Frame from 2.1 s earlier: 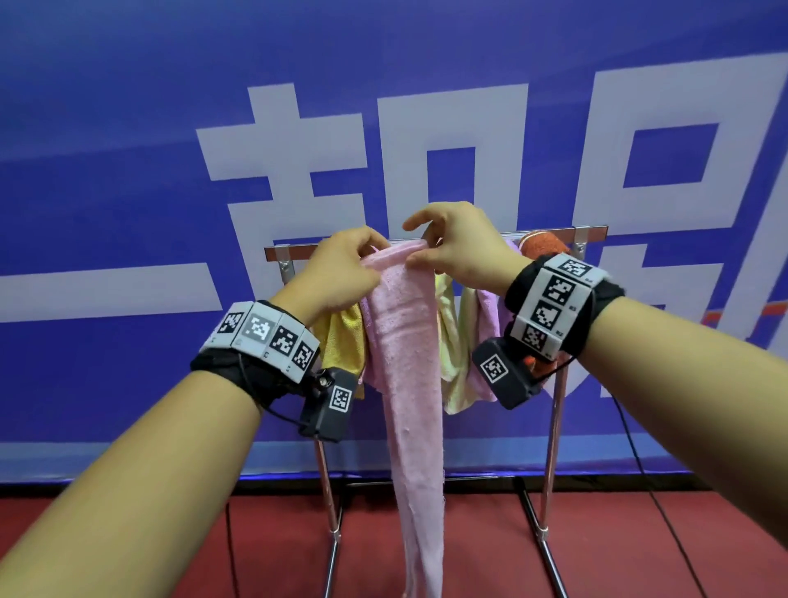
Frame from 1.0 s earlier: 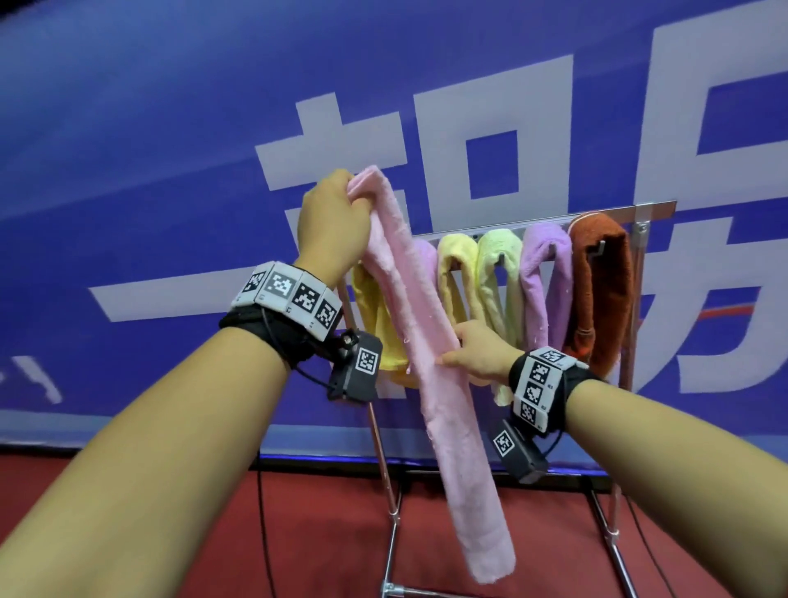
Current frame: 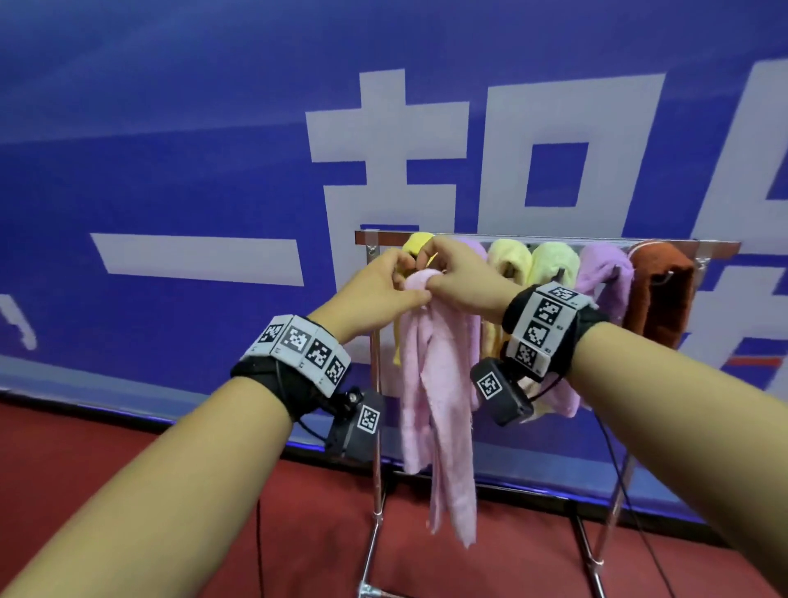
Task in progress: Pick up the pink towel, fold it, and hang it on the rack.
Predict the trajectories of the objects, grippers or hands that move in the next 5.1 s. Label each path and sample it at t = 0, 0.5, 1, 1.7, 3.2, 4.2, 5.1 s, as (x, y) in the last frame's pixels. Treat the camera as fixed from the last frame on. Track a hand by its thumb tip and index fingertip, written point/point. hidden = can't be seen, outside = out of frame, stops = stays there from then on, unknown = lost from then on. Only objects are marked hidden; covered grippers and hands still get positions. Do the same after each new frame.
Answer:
light pink towel: (438, 376) (450, 353) (473, 364) (474, 333) (450, 308) (447, 303) (447, 313)
left hand: (428, 291)/(420, 269) (417, 304)/(424, 290) (441, 317)/(431, 314) (418, 252)/(413, 239) (399, 261)/(403, 244) (432, 252)/(441, 246) (423, 265)/(434, 259)
right hand: (423, 283)/(421, 270) (419, 290)/(429, 275) (444, 298)/(460, 282) (472, 271)/(463, 268) (449, 254)/(448, 245) (453, 261)/(440, 253) (442, 280)/(440, 272)

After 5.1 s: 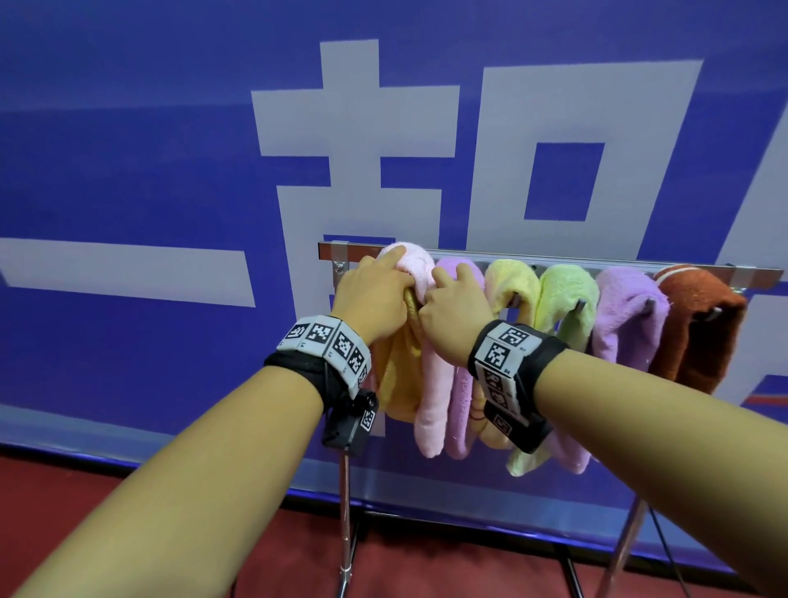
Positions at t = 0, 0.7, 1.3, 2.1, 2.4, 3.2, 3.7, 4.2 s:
light pink towel: (432, 358) (422, 356) (421, 356) (421, 359) (419, 359) (418, 343) (427, 346) (423, 350)
left hand: (400, 294)/(415, 286) (429, 292)/(438, 284) (423, 292)/(432, 278) (426, 295)/(430, 272) (426, 290)/(427, 270) (381, 271)/(383, 265) (376, 279)/(380, 279) (384, 303)/(393, 270)
right hand: (426, 316)/(423, 304) (451, 287)/(447, 287) (447, 294)/(436, 290) (448, 300)/(433, 295) (443, 299)/(440, 294) (433, 273)/(438, 278) (441, 263)/(441, 264) (439, 291)/(422, 284)

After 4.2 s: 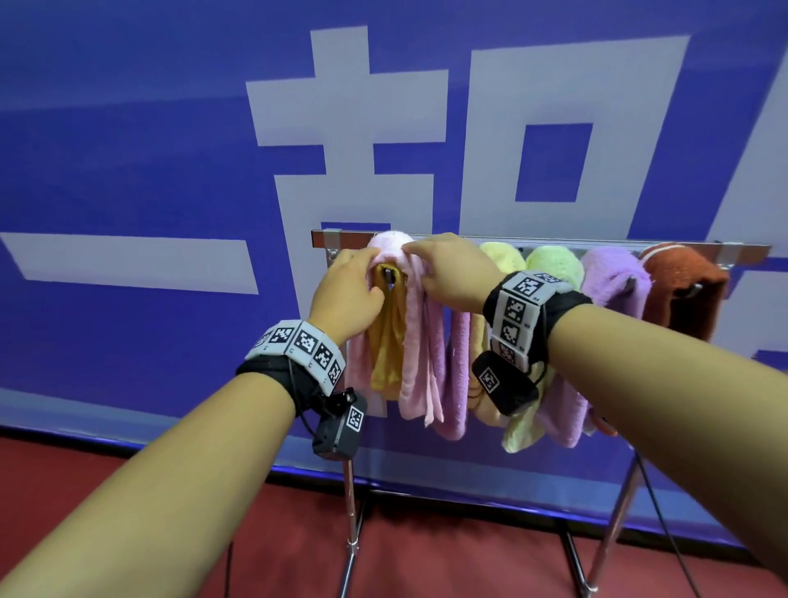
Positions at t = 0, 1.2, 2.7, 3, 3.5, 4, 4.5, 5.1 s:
light pink towel: (416, 330) hidden hidden hidden (456, 414) stops
left hand: (376, 285)/(384, 253) outside outside outside outside outside outside (488, 592)/outside
right hand: (428, 272)/(412, 266) outside outside outside outside outside outside (688, 597)/outside

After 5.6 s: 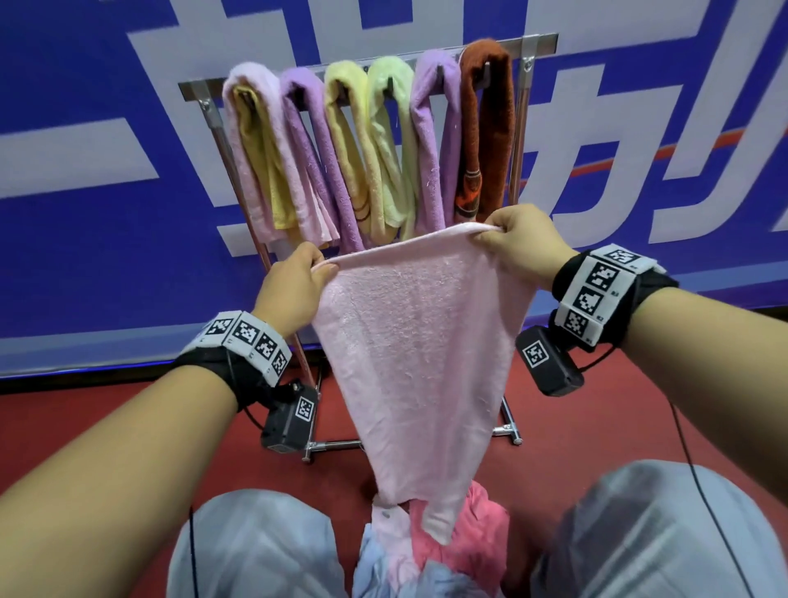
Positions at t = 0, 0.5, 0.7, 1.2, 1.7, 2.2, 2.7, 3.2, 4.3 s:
light pink towel: (421, 351) (431, 366) (430, 368) (416, 378) (417, 392) (413, 397) (413, 401) (412, 400) (386, 264)
left hand: (334, 260)/(320, 272) (314, 291)/(310, 300) (316, 287)/(317, 302) (346, 277)/(351, 289) (382, 280)/(400, 278) (412, 302)/(414, 288) (413, 307)/(413, 296) (398, 301)/(412, 293) (296, 69)/(333, 66)
right hand: (473, 231)/(480, 244) (479, 257)/(490, 262) (471, 272)/(499, 273) (460, 279)/(461, 270) (421, 288)/(423, 283) (398, 295)/(421, 293) (399, 309)/(418, 302) (414, 302)/(415, 302) (428, 91)/(453, 88)

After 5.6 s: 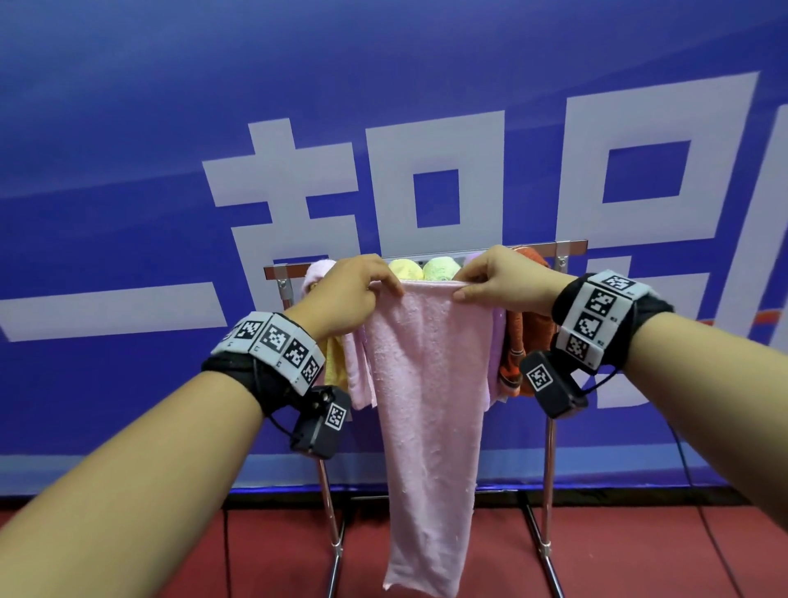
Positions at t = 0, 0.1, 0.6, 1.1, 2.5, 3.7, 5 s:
light pink towel: (428, 425) (427, 427) (429, 433) (429, 432) (407, 439) (430, 447) (425, 449)
left hand: (365, 285)/(403, 296) (364, 285)/(401, 295) (362, 290)/(388, 296) (364, 291)/(389, 297) (380, 300)/(407, 299) (410, 300)/(417, 294) (407, 303)/(421, 294)
right hand: (456, 294)/(458, 299) (454, 288)/(452, 294) (453, 284)/(453, 289) (463, 286)/(443, 272) (418, 311)/(425, 306) (410, 305)/(420, 307) (429, 310)/(431, 306)

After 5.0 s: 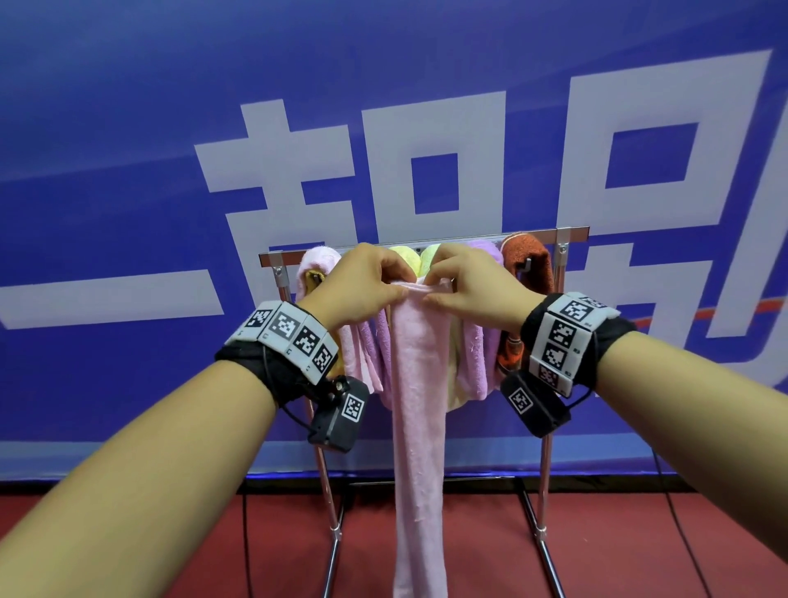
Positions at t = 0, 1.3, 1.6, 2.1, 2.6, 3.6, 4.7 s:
light pink towel: (419, 438) (474, 433) (463, 411) (448, 375) (445, 375) (467, 406) (420, 309)
left hand: (401, 290)/(416, 281) (459, 284)/(455, 282) (452, 248)/(448, 253) (434, 193)/(430, 204) (420, 163)/(416, 171) (431, 317)/(422, 305) (346, 275)/(372, 272)
right hand: (424, 297)/(426, 293) (457, 271)/(461, 273) (456, 288)/(458, 244) (437, 328)/(435, 307) (435, 359)/(438, 347) (434, 298)/(435, 291) (466, 302)/(449, 296)

